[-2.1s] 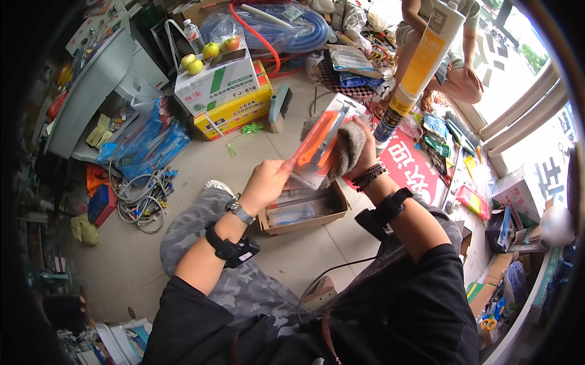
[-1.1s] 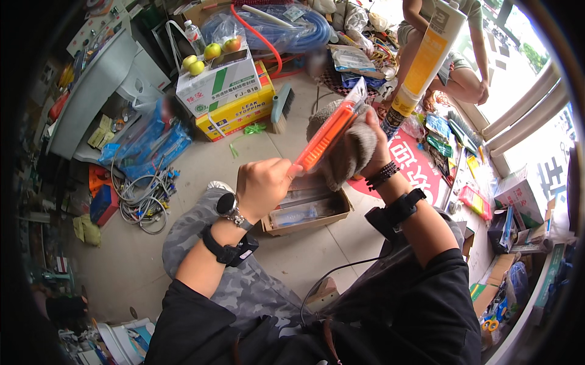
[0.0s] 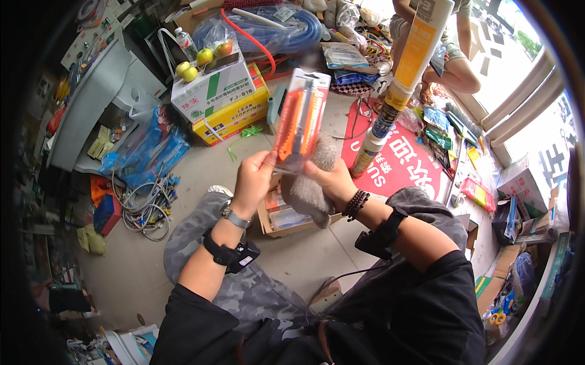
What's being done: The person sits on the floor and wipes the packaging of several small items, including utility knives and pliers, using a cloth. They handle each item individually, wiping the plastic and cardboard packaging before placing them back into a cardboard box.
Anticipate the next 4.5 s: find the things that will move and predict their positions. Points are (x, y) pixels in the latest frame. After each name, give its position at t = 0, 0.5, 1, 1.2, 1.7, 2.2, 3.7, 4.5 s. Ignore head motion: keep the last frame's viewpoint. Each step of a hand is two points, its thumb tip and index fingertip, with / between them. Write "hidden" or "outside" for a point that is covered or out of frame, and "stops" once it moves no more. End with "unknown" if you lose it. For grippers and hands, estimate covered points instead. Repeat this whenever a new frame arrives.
orange utility knife in blister pack: (301, 120) (323, 133) (307, 136) (308, 135) (325, 147) (300, 129) (314, 143) (291, 130)
gray-brown fluffy cloth: (311, 184) (322, 164) (322, 168) (323, 163) (358, 135) (328, 166) (337, 161) (322, 162)
left hand: (274, 150)/(280, 161) (295, 176)/(287, 179) (309, 185)/(287, 154) (308, 186)/(289, 161) (318, 200)/(298, 166) (280, 170)/(261, 131) (304, 177)/(287, 147) (271, 141)/(274, 154)
right hand: (303, 164)/(301, 150) (349, 124)/(312, 141) (318, 137)/(303, 139) (318, 137)/(310, 139) (370, 104)/(340, 108) (356, 116)/(306, 120) (330, 133)/(336, 127) (298, 170)/(310, 152)

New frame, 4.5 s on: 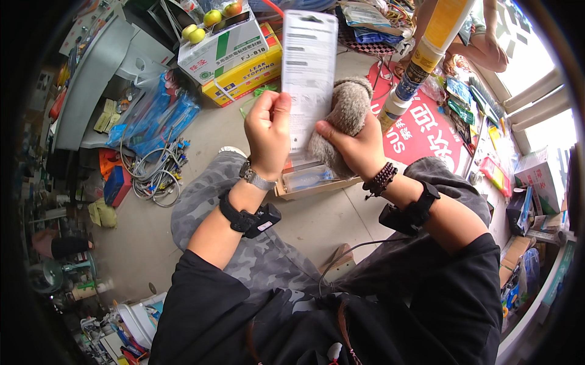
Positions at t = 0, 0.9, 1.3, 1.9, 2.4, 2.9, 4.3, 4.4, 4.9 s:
orange utility knife in blister pack: (308, 82) (321, 75) (292, 68) (282, 84) (317, 109) (322, 120) hidden hidden hidden
gray-brown fluffy cloth: (343, 119) (342, 118) (357, 94) (364, 95) (374, 97) (395, 87) (371, 112) stops
left hand: (285, 94)/(289, 108) (304, 103)/(297, 116) (275, 90)/(273, 106) (286, 106)/(284, 123) (309, 139)/(319, 156) (308, 145)/(317, 168) unknown
right hand: (316, 126)/(329, 107) (316, 115)/(329, 96) (334, 93)/(346, 79) (364, 70)/(363, 66) (360, 80)/(358, 66) (385, 78)/(378, 60) (384, 78)/(372, 79) (383, 78)/(370, 80) (386, 77)/(369, 84)

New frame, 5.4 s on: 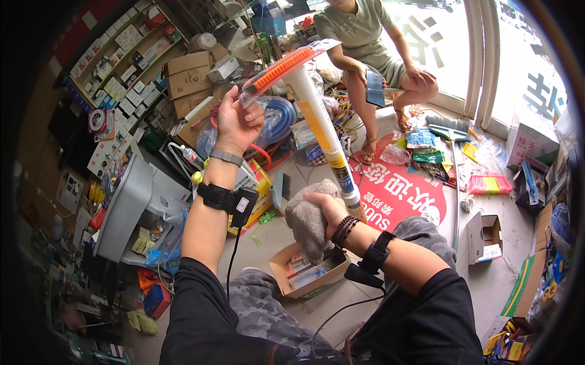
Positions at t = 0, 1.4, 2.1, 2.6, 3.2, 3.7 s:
orange utility knife in blister pack: (286, 67) (292, 206) (369, 252) (386, 236) stops
gray-brown fluffy cloth: (309, 218) (416, 163) (450, 181) (447, 180) (419, 183) (410, 181)
left hand: (234, 85)/(248, 100) (260, 219)/(269, 217) (368, 244)/(366, 247) (374, 250)/(374, 253) (296, 259)/(294, 257) (293, 258)/(293, 260)
right hand: (306, 193)/(306, 199) (430, 130)/(418, 131) (468, 155)/(460, 153) (464, 154)/(454, 153) (432, 152)/(421, 154) (421, 151)/(409, 153)

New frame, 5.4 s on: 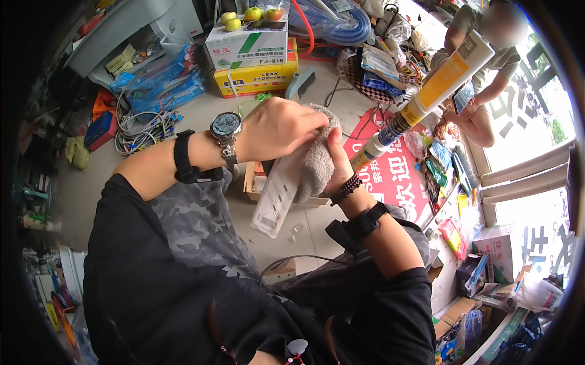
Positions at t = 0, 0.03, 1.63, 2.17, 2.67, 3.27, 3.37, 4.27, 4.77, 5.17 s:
gray-brown fluffy cloth: (317, 160) (316, 159) (350, 143) (346, 142) (366, 121) (388, 114) (381, 111) (362, 109) (316, 126) (379, 104)
blue cutter knife in pink blister pack: (282, 187) (280, 186) (317, 118) (324, 126) (330, 134) (313, 111) (315, 128) (320, 112) (321, 81) (311, 118)
left hand: (307, 134)/(320, 124) (307, 133)/(321, 121) (299, 145)/(286, 121) (308, 141)/(295, 126) (308, 107)/(333, 157) (301, 108)/(315, 150) (308, 118)/(305, 158) (309, 117)/(311, 147) (289, 105)/(309, 133) (287, 112)/(314, 148)
right hand: (338, 125)/(292, 129) (334, 125)/(292, 130) (401, 125)/(357, 109) (369, 116)/(352, 115) (370, 100)/(369, 94) (402, 103)/(399, 94) (371, 105)/(379, 93) (336, 123)/(342, 102) (316, 150)/(316, 124) (363, 107)/(375, 91)

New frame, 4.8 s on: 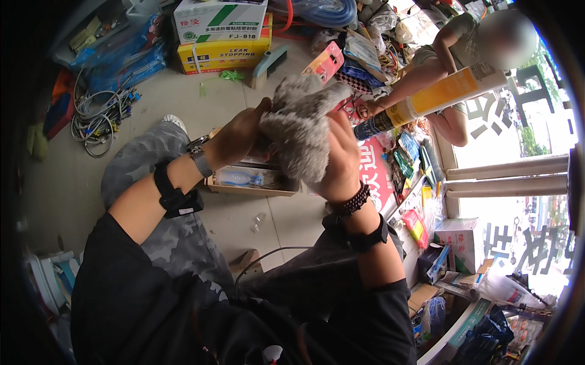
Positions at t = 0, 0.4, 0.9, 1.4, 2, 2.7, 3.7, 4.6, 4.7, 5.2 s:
gray-brown fluffy cloth: (300, 126) (378, 109) (401, 117) (306, 131) (292, 134) (335, 135) (312, 137) (300, 141) stops
blue cutter knife in pink blister pack: (315, 73) (295, 119) (293, 109) (287, 86) (275, 63) (266, 65) (265, 60) (279, 57) (280, 58) (301, 68)
left hand: (266, 95)/(284, 128) (265, 105)/(291, 146) (263, 96)/(293, 144) (260, 89)/(291, 109) (251, 78)/(275, 84) (240, 59)/(282, 72) (231, 54)/(282, 69) (248, 54)/(286, 65) (249, 56)/(289, 67) (277, 76)/(297, 89)
right hand: (296, 154)/(302, 126) (358, 109)/(376, 93) (382, 112)/(400, 99) (301, 155)/(304, 118) (274, 147)/(279, 123) (325, 145)/(338, 105) (304, 142)/(316, 112) (283, 150)/(293, 122) (288, 147)/(301, 117) (312, 122)/(305, 108)

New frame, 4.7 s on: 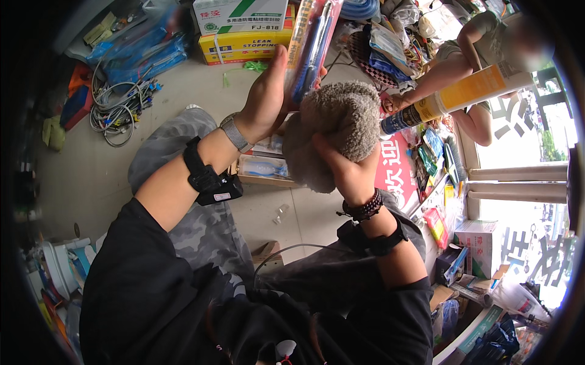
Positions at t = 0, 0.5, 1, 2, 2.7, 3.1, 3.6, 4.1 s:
gray-brown fluffy cloth: (333, 131) (332, 135) (334, 178) (391, 134) (370, 118) (352, 125) (357, 118) (366, 122)
blue cutter knife in pink blister pack: (310, 47) (331, 58) (376, 137) (291, 65) (315, 86) (307, 82) (317, 83) (337, 98)
left hand: (278, 44)/(319, 57) (308, 65)/(327, 79) (333, 153)/(339, 98) (258, 48)/(308, 84) (286, 66)/(328, 102) (294, 69)/(318, 83) (297, 76)/(301, 77) (314, 90)/(315, 87)
right hand: (318, 137)/(332, 108) (343, 114)/(336, 99) (377, 117)/(343, 100) (437, 120)/(415, 97) (366, 128)/(370, 86) (334, 139)/(343, 103) (400, 107)/(371, 85) (358, 110)/(370, 88)

